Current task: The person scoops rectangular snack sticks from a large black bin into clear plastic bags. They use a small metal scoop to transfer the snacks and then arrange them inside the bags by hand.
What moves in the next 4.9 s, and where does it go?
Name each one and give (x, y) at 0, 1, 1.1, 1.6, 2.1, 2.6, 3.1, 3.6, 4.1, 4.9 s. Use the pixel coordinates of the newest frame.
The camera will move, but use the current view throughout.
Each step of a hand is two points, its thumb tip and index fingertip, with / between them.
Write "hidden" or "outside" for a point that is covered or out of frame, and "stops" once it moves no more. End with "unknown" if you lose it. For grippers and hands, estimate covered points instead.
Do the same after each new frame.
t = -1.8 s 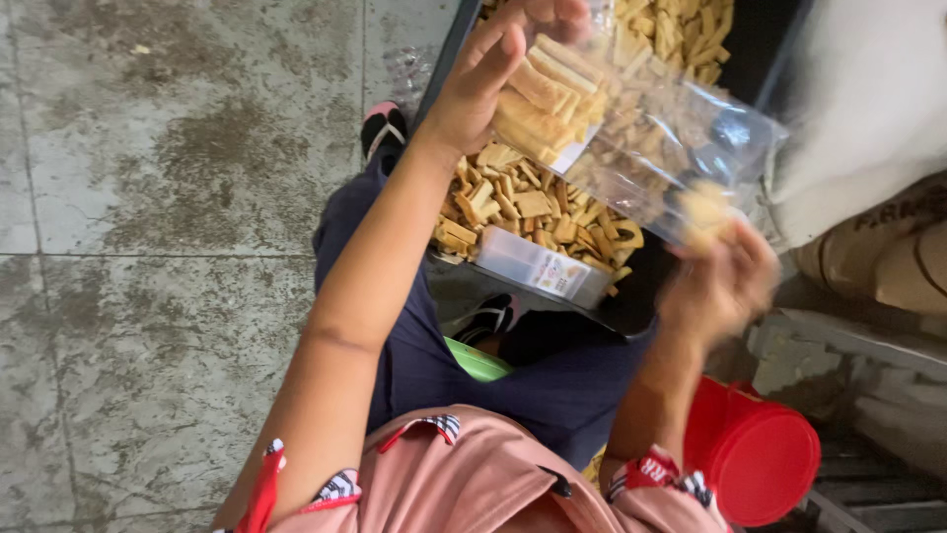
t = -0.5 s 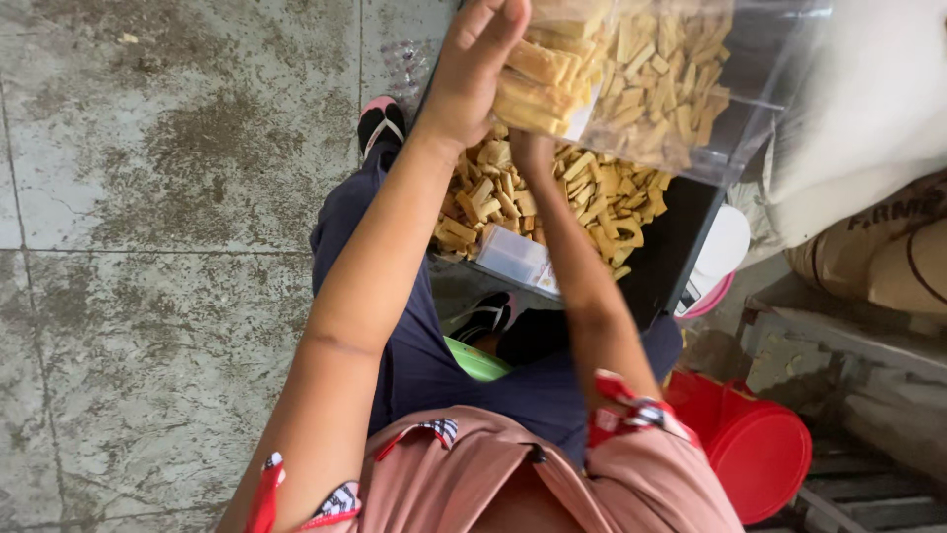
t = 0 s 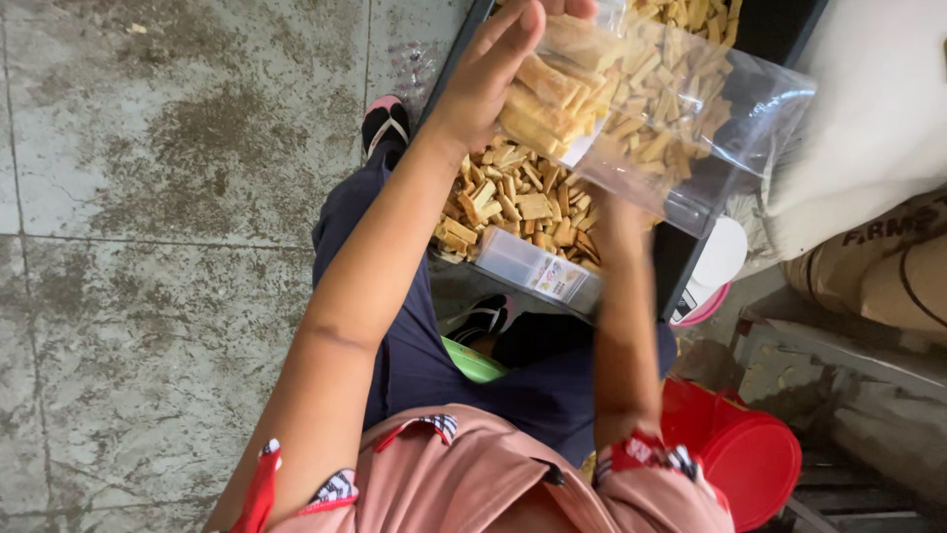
clear plastic bag of snack sticks: (614, 101) (617, 97) (615, 73) (616, 60) (612, 74) (615, 70) (617, 72) (621, 72) (614, 77) (612, 71)
left hand: (528, 21)/(576, 20) (544, 26)/(577, 48) (520, 9)/(555, 16) (537, 6)/(568, 15) (550, 12)/(574, 25) (540, 10)/(568, 23) (547, 7)/(575, 20) (550, 10)/(577, 18) (549, 11)/(571, 26) (544, 11)/(573, 18)
right hand: (605, 158)/(593, 153) (821, 156)/(819, 145) (733, 111)/(707, 101) (524, 105)/(537, 96) (491, 102)/(503, 87) (531, 74)/(529, 54) (488, 91)/(502, 65) (484, 96)/(492, 68) (515, 76)/(519, 50) (499, 89)/(501, 56)

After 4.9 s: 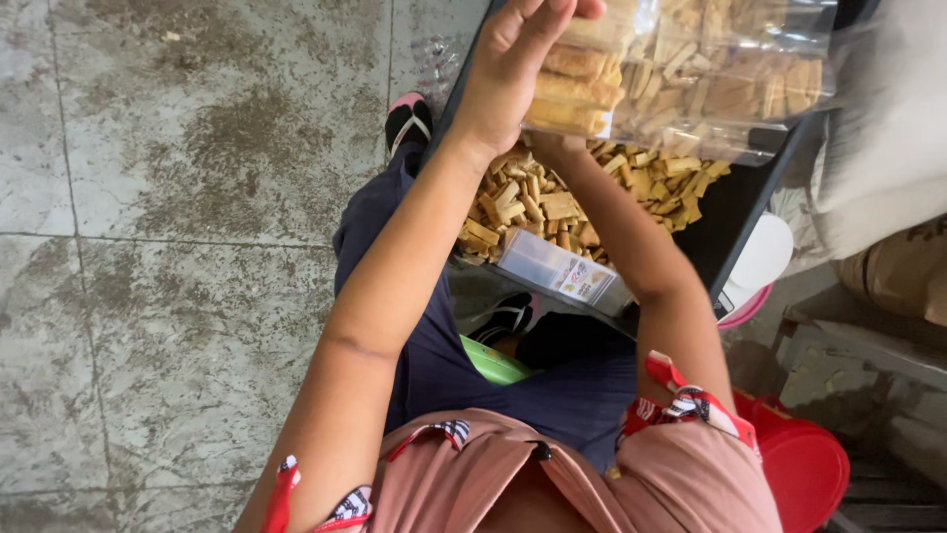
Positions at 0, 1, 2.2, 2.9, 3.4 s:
clear plastic bag of snack sticks: (629, 77) (634, 84) (654, 142) (652, 267) (651, 308)
handful of snack sticks: hidden hidden (862, 260) (674, 289) hidden
left hand: (554, 14)/(587, 19) (565, 17)/(593, 33) (570, 36)/(618, 64) (627, 161)/(651, 196) (656, 227)/(665, 255)
right hand: (514, 88)/(518, 53) (502, 89)/(524, 66) (792, 269)/(843, 212) (670, 333)/(710, 274) (682, 353)/(693, 334)

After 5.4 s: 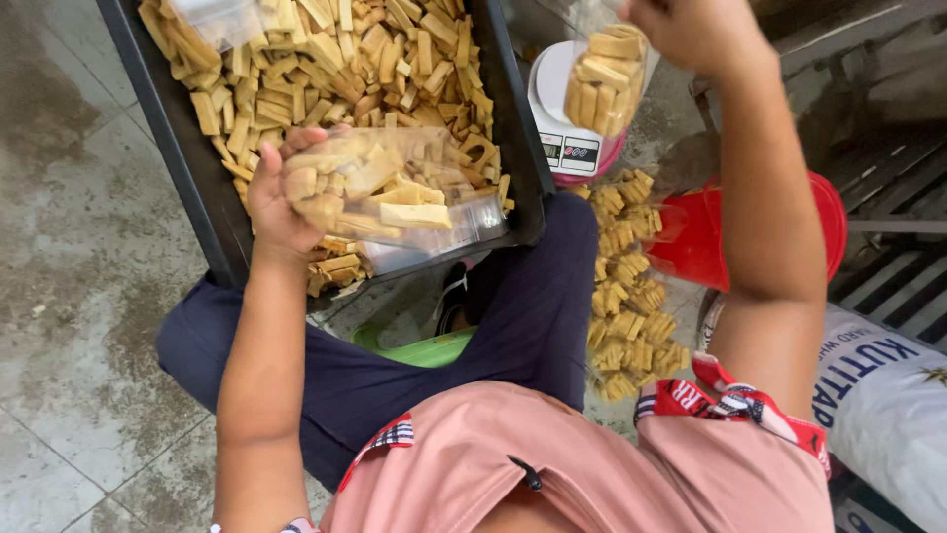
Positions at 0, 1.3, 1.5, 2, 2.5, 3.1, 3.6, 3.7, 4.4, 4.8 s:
clear plastic bag of snack sticks: (377, 185) (426, 183) (431, 187) (427, 180) (421, 173) (410, 169) (411, 173) (412, 173) (402, 163) (438, 249)
clear plastic bag of snack sticks: (605, 80) (593, 72) (593, 72) (593, 72) (593, 72) (593, 72) (593, 72) (593, 72) (593, 59) (606, 93)
few snack sticks: hidden hidden hidden (502, 185) (649, 30) hidden hidden hidden hidden hidden
left hand: (260, 144)/(318, 136) (340, 150)/(383, 143) (350, 151)/(390, 145) (338, 143)/(384, 145) (326, 137)/(373, 136) (304, 132)/(357, 131) (300, 135)/(356, 131) (301, 135)/(358, 131) (288, 123)/(346, 116) (339, 240)/(333, 189)
right hand: (639, 19)/(654, 28) (476, 226)/(468, 180) (475, 212)/(469, 183) (517, 209)/(508, 170) (631, 49)/(658, 35) (678, 64)/(679, 43) (673, 79)/(677, 62) (663, 68)/(659, 54) (637, 28)/(638, 20) (485, 289)/(490, 280)

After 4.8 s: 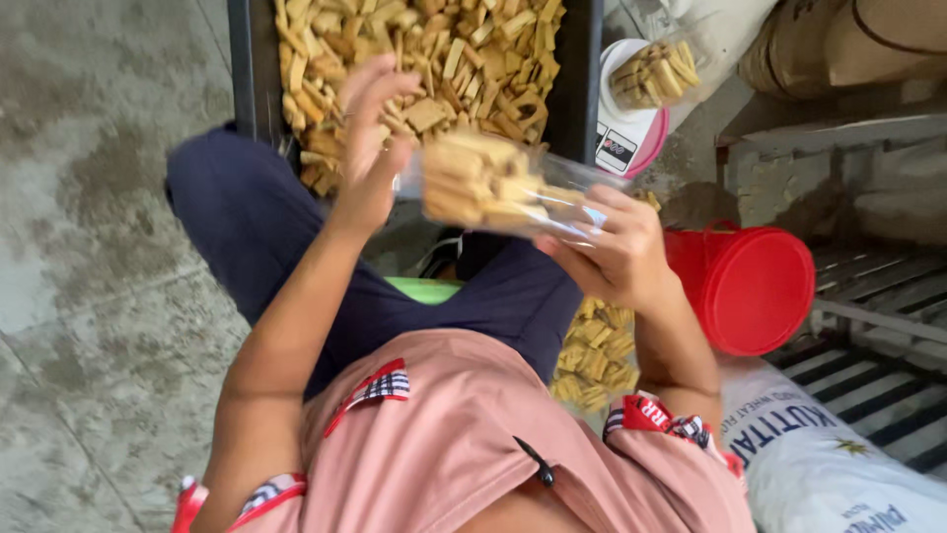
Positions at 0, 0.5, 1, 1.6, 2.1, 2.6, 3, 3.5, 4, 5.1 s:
clear plastic bag of snack sticks: (500, 187) (503, 353) (498, 360) (502, 356) (494, 356) (509, 358) (503, 356) (513, 299) (527, 233) (448, 229)
left hand: (400, 148)/(406, 94) (322, 295)/(299, 258) (277, 351)/(250, 321) (240, 367)/(200, 343) (244, 360)/(197, 340) (244, 307)/(210, 294) (399, 366)/(365, 332) (453, 287)/(485, 234) (458, 231)/(488, 157) (356, 181)/(421, 143)
right hand: (536, 240)/(546, 232) (518, 374)/(525, 368) (501, 389)/(506, 383) (515, 381)/(517, 376) (509, 380)/(513, 376) (521, 377)/(526, 373) (508, 383)/(512, 377) (536, 366)/(541, 343) (754, 155)/(756, 150) (717, 86)/(725, 73)

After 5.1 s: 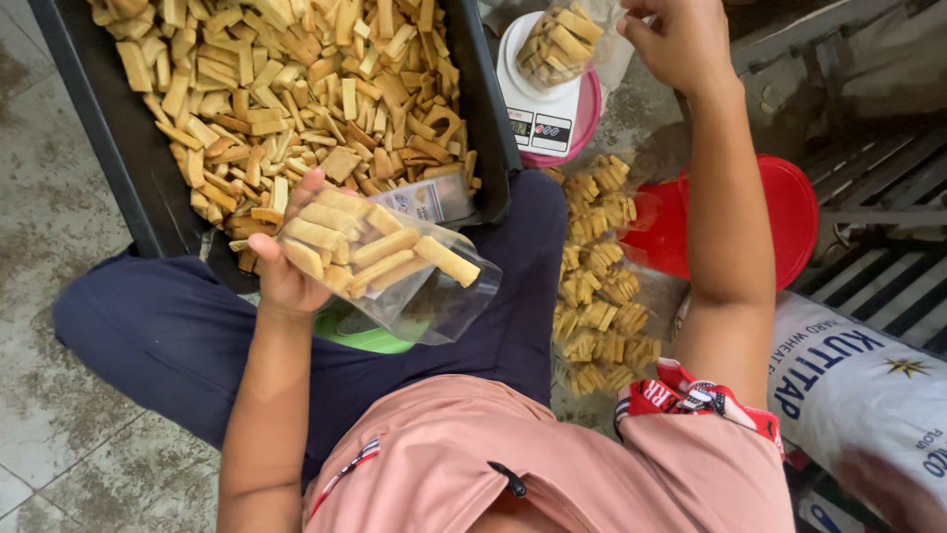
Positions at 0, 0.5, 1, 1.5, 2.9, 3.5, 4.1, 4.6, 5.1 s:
clear plastic bag of snack sticks: (377, 259) (378, 258) (325, 261) (328, 225) (486, 272) (485, 275) (473, 272) (492, 268) (500, 275)
clear plastic bag of snack sticks: (561, 44) (568, 53) (618, 170) (552, 373) hidden hidden hidden hidden hidden
left hand: (253, 241)/(322, 176) (249, 242)/(316, 174) (199, 262)/(268, 193) (226, 209)/(297, 154) (427, 229)/(460, 200) (423, 223)/(478, 208) (419, 224)/(464, 208) (413, 225)/(466, 202) (420, 240)/(477, 203)
right hand: (631, 23)/(636, 6) (604, 16)/(621, 13) (690, 196)/(690, 193) (573, 374)/(577, 378) (529, 308)/(529, 283) (499, 319)/(489, 297) (506, 313)/(509, 288) (527, 279)/(515, 267) (510, 294)/(506, 280)

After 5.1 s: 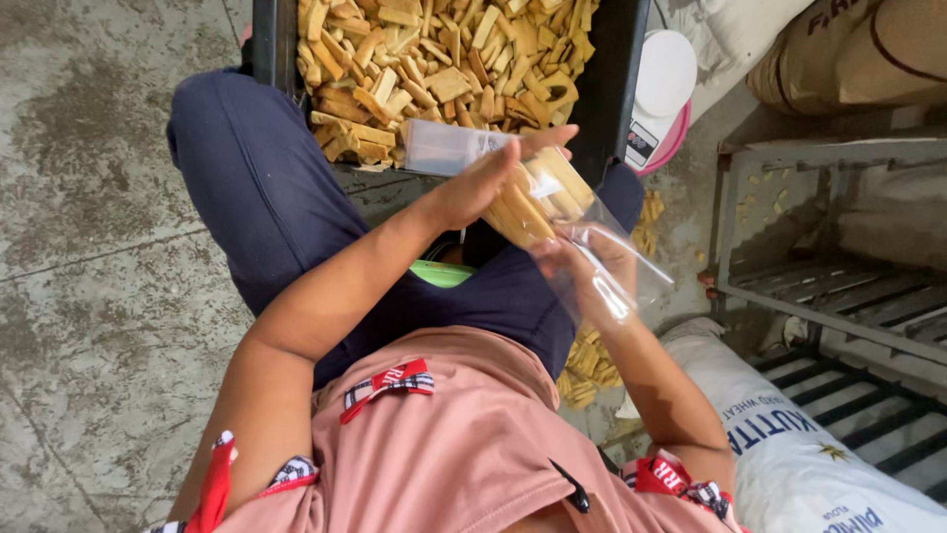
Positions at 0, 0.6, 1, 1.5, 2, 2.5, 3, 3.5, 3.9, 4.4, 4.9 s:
clear plastic bag of snack sticks: (559, 219) (551, 196) (551, 199) (559, 199) (554, 209) (554, 209) (563, 238) (551, 229) (546, 211) (550, 205) (547, 242)
left hand: (511, 146)/(567, 137) (499, 137)/(531, 117) (488, 140)/(536, 118) (501, 151)/(535, 109) (525, 190)/(553, 128) (496, 138)/(551, 111) (528, 235)/(562, 126) (525, 180)/(551, 124) (519, 150)/(545, 148) (518, 144)/(545, 154) (537, 190)/(562, 203)
right hand: (554, 245)/(553, 230) (559, 233)/(574, 197) (567, 238)/(571, 212) (582, 248)/(578, 213) (585, 247)/(572, 219) (585, 238)/(575, 221) (565, 252)/(547, 238) (566, 232)/(551, 223) (563, 248)/(565, 227) (582, 244)/(578, 200) (550, 283)/(552, 243)

